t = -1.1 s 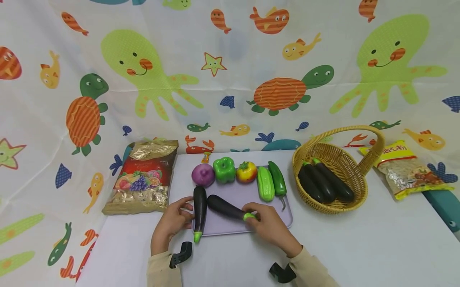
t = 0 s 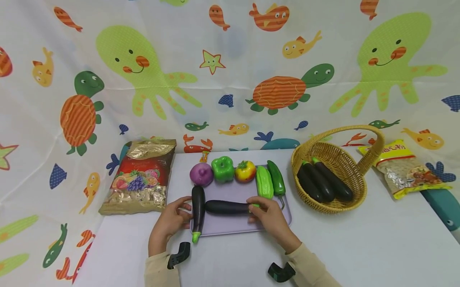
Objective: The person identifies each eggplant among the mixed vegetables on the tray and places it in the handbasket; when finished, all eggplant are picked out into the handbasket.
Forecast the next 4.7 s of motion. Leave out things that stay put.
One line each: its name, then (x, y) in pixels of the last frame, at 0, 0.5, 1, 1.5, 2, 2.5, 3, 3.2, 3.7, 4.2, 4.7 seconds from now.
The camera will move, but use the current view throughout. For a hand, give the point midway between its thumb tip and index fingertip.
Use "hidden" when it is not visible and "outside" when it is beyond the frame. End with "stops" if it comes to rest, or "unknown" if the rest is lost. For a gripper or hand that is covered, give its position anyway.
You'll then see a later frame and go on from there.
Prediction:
dark purple eggplant: (229, 207) (232, 211) (235, 213) (239, 215) (249, 219) (304, 212) (326, 179) (323, 177) (319, 180) (314, 182) (315, 181)
right hand: (245, 206) (247, 202) (251, 198) (255, 195) (263, 191) (310, 176) (324, 149) (316, 147) (303, 154) (300, 159) (301, 157)

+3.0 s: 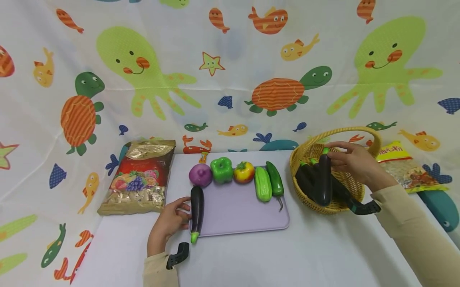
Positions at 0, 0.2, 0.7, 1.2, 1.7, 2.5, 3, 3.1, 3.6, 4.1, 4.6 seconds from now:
dark purple eggplant: (324, 179) (321, 177) (317, 181) (312, 182) (313, 182) (316, 180) stops
right hand: (322, 150) (315, 148) (302, 155) (298, 160) (299, 158) (303, 158) (303, 159) (303, 158) (304, 157) (318, 163) (272, 210)

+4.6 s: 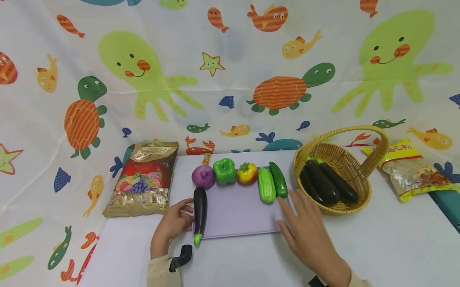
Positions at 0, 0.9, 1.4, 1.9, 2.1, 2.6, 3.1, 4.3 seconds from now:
dark purple eggplant: (201, 213) (201, 213) (200, 213) (208, 209) (213, 209) (221, 207) (225, 206) (233, 217)
right hand: (275, 211) (192, 241) (191, 245) (204, 237) (215, 232) (233, 216) (239, 210) (249, 198)

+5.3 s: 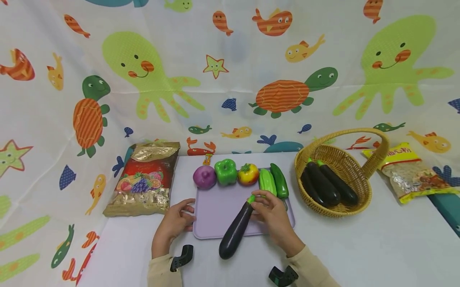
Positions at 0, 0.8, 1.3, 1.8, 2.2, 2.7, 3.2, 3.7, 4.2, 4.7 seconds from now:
dark purple eggplant: (237, 229) (284, 226) (320, 210) (342, 187) (343, 180) (342, 178) (341, 178) (334, 180) (334, 183) (336, 183)
right hand: (249, 201) (288, 189) (322, 174) (335, 155) (329, 151) (329, 149) (323, 151) (315, 157) stops

